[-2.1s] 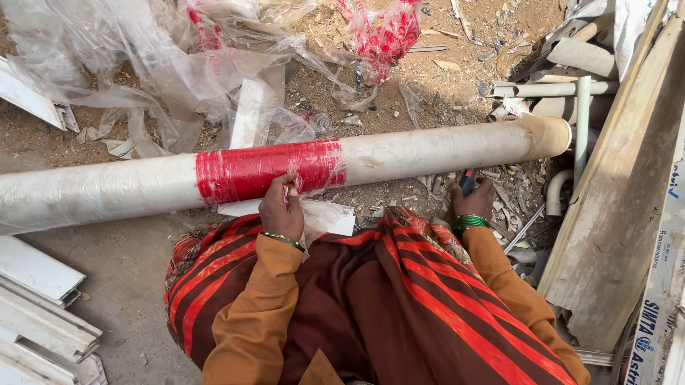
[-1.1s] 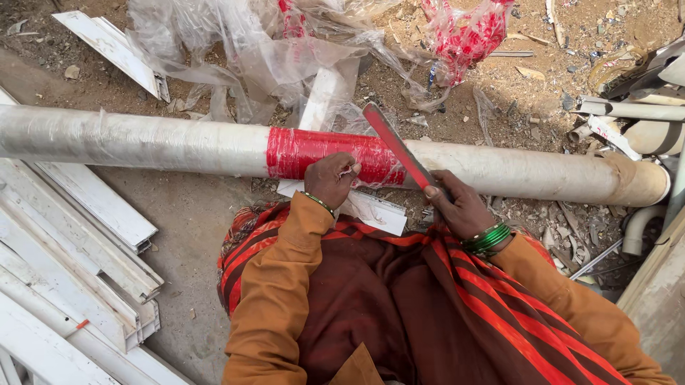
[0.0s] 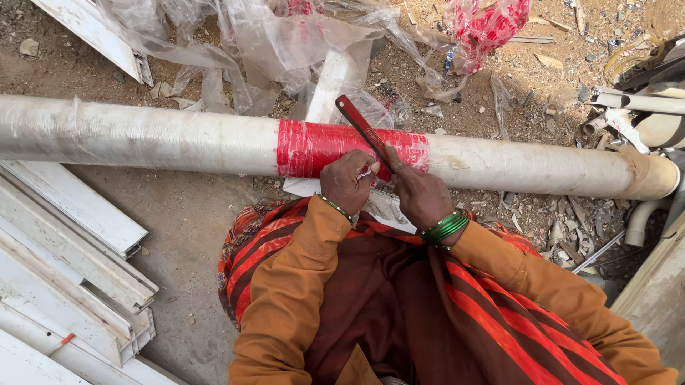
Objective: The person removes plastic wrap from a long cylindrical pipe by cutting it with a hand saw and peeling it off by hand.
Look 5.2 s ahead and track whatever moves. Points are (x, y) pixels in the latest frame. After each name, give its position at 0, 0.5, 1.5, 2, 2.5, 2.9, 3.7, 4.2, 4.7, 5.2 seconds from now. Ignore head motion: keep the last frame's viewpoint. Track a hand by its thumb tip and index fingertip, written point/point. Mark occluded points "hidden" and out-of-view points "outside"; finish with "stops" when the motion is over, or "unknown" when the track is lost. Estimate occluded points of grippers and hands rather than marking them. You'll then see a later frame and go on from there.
long white pipe with red band: (349, 150) (350, 148) (344, 143) (333, 142) (338, 145) (339, 145) (337, 145) (339, 147) stops
red-bladed hand saw: (381, 149) (382, 152) (395, 177) (355, 146) (364, 154) (361, 147) (385, 169) (376, 168) (383, 161) (391, 175)
scrap of clear and red plastic wrap: (375, 195) (371, 194) (370, 201) (365, 205) (348, 204) (351, 206) (355, 201) (359, 200) (360, 209) (362, 210)
left hand: (377, 165)/(371, 164) (376, 163)/(369, 164) (357, 168)/(355, 175) (349, 166)/(340, 176) (346, 178)/(343, 172) (346, 175)/(349, 170) (350, 174)/(349, 170) (354, 175)/(352, 174) (356, 180)/(356, 180) (356, 188)/(353, 183)
right hand: (399, 184)/(395, 146) (401, 188)/(394, 154) (408, 210)/(395, 169) (368, 170)/(362, 130) (382, 179)/(374, 143) (379, 174)/(368, 138) (401, 192)/(389, 157) (393, 190)/(382, 157) (407, 182)/(378, 156) (411, 196)/(371, 165)

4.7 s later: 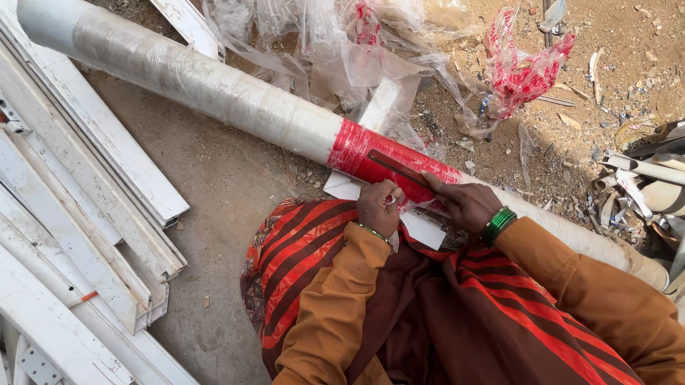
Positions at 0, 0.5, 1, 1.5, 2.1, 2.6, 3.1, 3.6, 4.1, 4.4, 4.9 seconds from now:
long white pipe with red band: (389, 163) (389, 162) (391, 159) (396, 145) (396, 122) (401, 125) (396, 130) (400, 119) (402, 134) (379, 141) (374, 159)
red-bladed hand saw: (423, 181) (418, 194) (464, 223) (448, 158) (471, 111) (536, 150) (591, 178) outside outside outside outside
scrap of clear and red plastic wrap: (395, 219) (396, 221) (405, 231) (408, 227) (423, 245) (355, 202) (183, 2) hidden hidden hidden hidden
left hand: (396, 192)/(397, 192) (394, 200)/(393, 195) (385, 199)/(389, 205) (414, 200)/(415, 211) (420, 250)/(413, 261) (342, 169)/(350, 161) outside/(164, 17) (452, 180)/(466, 132) (437, 205)/(459, 147) (433, 209)/(472, 157) (416, 208)/(451, 166)
right hand: (441, 203)/(420, 175) (444, 216)/(414, 181) (473, 225)/(454, 185) (407, 169)/(429, 140) (425, 113)/(442, 111) (450, 162)/(460, 137) (461, 192)/(480, 149) (564, 267)/(611, 247) (590, 281)/(630, 284) (608, 252)/(613, 253) (683, 264)/(672, 266)

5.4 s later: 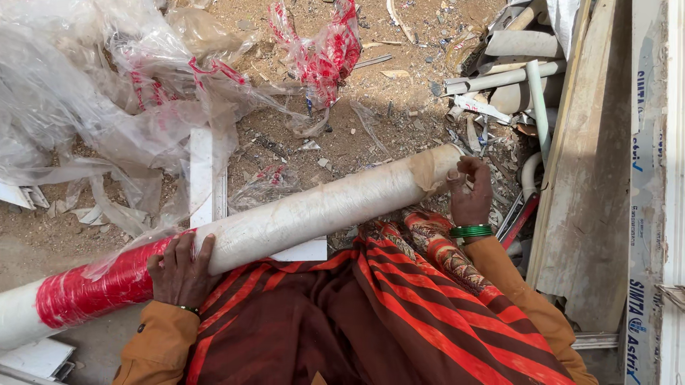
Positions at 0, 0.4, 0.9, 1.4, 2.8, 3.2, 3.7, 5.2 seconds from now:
long white pipe with red band: (123, 278) (110, 274) (113, 263) (107, 254) (108, 135) (110, 118) (113, 103) (135, 74)
left hand: (224, 269)/(210, 237) (254, 228)/(217, 208) (385, 183)/(349, 155) (375, 170)/(343, 159) (368, 220)/(368, 192) (376, 151)/(374, 134) (376, 133)/(359, 128) (370, 134)/(362, 137)
right hand: (445, 176)/(458, 165) (421, 156)/(418, 146) (429, 165)/(425, 169) (409, 219)/(411, 216) (421, 174)/(422, 175) (432, 188)/(428, 160) (434, 184)/(435, 175) (433, 198)/(426, 190)

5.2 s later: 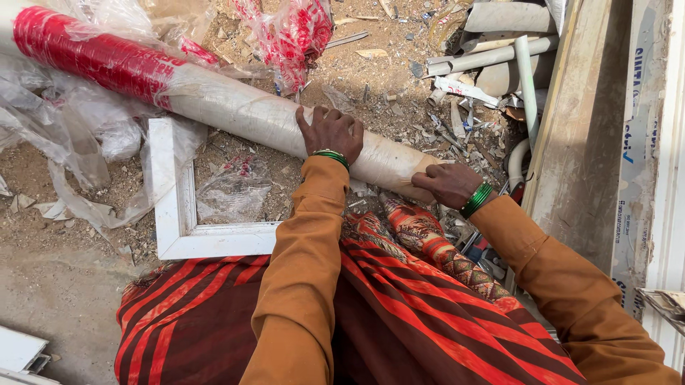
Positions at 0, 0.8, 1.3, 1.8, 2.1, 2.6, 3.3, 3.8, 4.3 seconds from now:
long white pipe with red band: (96, 59) (101, 63) (95, 76) (103, 66) (106, 66) (69, 76) (161, 201) (163, 191) (164, 195)
red-bladed hand saw: (507, 209) (507, 209) (491, 244) (419, 179) (327, 132) (255, 169) (372, 146) (368, 132) (373, 149)
strip of clear plastic wrap: hidden hidden hidden hidden (260, 75) (237, 147) (307, 180) (324, 158) (305, 130)
left hand: (359, 121)/(350, 124) (355, 164)/(361, 152) (317, 148)/(310, 136) (250, 110)/(247, 103) (248, 87)/(250, 82) (205, 148)/(202, 147) (283, 195)/(282, 193) (307, 181)/(302, 165) (280, 137)/(279, 130)
right hand: (426, 187)/(419, 179) (464, 235)/(489, 216) (477, 249)/(509, 234) (460, 187)/(465, 166) (368, 151)/(383, 138) (345, 212)/(356, 159) (417, 171)/(414, 132) (383, 156)/(399, 120) (384, 174)/(395, 137)

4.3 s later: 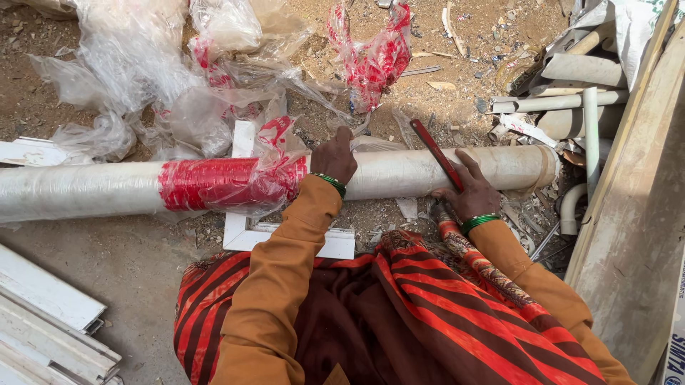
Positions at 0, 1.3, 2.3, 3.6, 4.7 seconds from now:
long white pipe with red band: (236, 183) (236, 187) (251, 171) (243, 165) (232, 230)
red-bladed hand saw: (447, 168) (401, 186) (415, 188) (404, 104) (404, 104)
strip of clear plastic wrap: (369, 144) (356, 201) (353, 186) (365, 141) (368, 165)
left hand: (345, 147)/(346, 141) (340, 224)/(338, 210) (342, 198)/(342, 192) (338, 208)/(331, 171) (347, 196)/(330, 145)
right hand: (436, 196)/(451, 163) (388, 214)/(405, 174) (407, 202)/(425, 165) (366, 128)/(367, 145) (358, 186)/(359, 154)

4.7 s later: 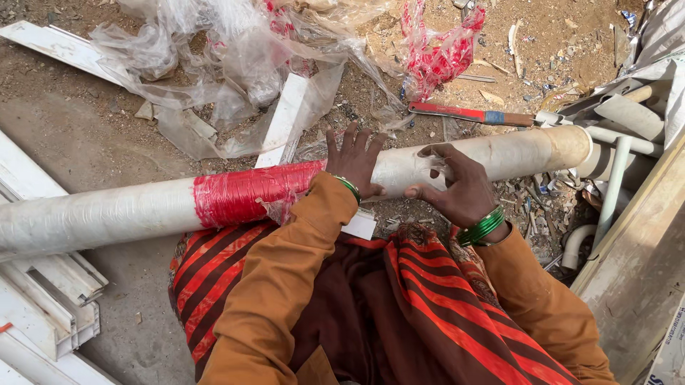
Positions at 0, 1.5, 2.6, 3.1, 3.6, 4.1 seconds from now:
long white pipe with red band: (268, 194) (262, 198) (272, 213) (272, 213) (260, 209) (250, 208)
strip of clear plastic wrap: (431, 166) (467, 107) (462, 133) (481, 145) (499, 97) hidden
left hand: (382, 189)/(382, 135) (351, 209)/(370, 189) (382, 214)/(389, 186) (381, 219)/(391, 166) (375, 221)/(384, 196) (391, 217)/(395, 163)
right hand: (417, 183)/(423, 153) (520, 38)/(505, 56) (482, 84)/(489, 89) (486, 132)/(491, 134) (576, 21)/(564, 34) (444, 199)/(447, 183)

